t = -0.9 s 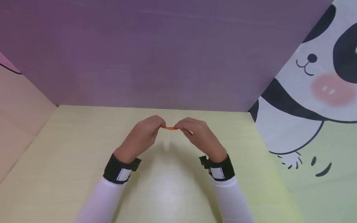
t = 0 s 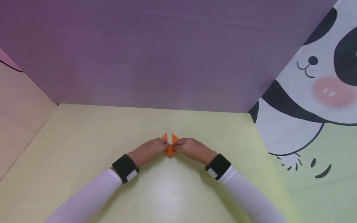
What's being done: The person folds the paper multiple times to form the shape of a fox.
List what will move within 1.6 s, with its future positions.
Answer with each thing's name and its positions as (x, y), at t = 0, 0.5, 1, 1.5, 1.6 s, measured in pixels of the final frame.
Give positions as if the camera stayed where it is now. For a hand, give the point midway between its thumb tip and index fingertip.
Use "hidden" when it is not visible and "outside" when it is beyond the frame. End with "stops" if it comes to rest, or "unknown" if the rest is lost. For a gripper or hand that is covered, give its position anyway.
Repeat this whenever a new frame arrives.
orange folded paper: (170, 147) (171, 143) (170, 138) (170, 133) (170, 133)
left hand: (165, 149) (164, 145) (167, 140) (168, 135) (168, 135)
right hand: (177, 150) (176, 148) (174, 141) (174, 134) (174, 134)

